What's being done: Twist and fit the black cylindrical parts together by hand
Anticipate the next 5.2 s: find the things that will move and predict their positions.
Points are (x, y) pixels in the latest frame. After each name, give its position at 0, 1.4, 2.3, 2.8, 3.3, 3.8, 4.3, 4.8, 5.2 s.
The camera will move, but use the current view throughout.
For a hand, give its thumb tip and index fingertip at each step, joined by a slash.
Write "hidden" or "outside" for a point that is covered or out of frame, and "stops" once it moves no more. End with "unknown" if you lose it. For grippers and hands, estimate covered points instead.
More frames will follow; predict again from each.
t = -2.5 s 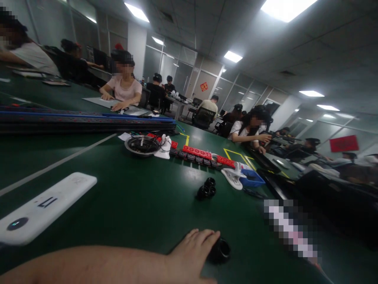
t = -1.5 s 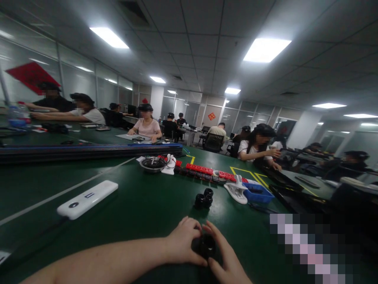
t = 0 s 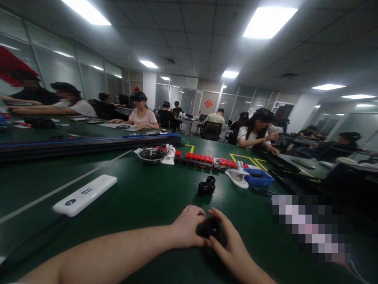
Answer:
right hand: (212, 235)/(212, 210) (213, 238)/(212, 210) (212, 236)/(215, 206) (210, 241)/(212, 208) (215, 237)/(214, 209) (217, 234)/(215, 210) (217, 234)/(215, 212) (211, 237)/(211, 219) (212, 239)/(211, 211)

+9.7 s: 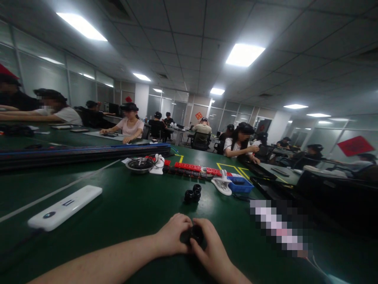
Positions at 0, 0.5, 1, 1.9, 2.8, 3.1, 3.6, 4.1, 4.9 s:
right hand: (197, 241)/(193, 221) (197, 238)/(196, 219) (198, 239)/(195, 220) (197, 238)/(199, 216) (194, 243)/(196, 217) (195, 243)/(195, 217) (196, 242)/(197, 216) (196, 243)/(198, 215) (191, 249)/(197, 213)

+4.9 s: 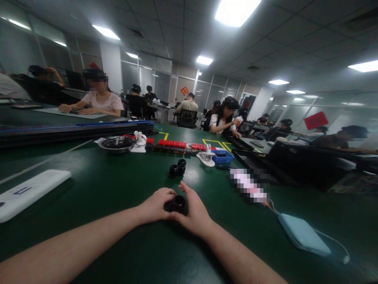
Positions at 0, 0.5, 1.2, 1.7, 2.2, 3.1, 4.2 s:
right hand: (175, 213)/(180, 183) (178, 211)/(180, 184) (176, 213)/(180, 184) (178, 211)/(180, 184) (179, 208)/(180, 185) (179, 208)/(181, 183) (179, 204)/(182, 185)

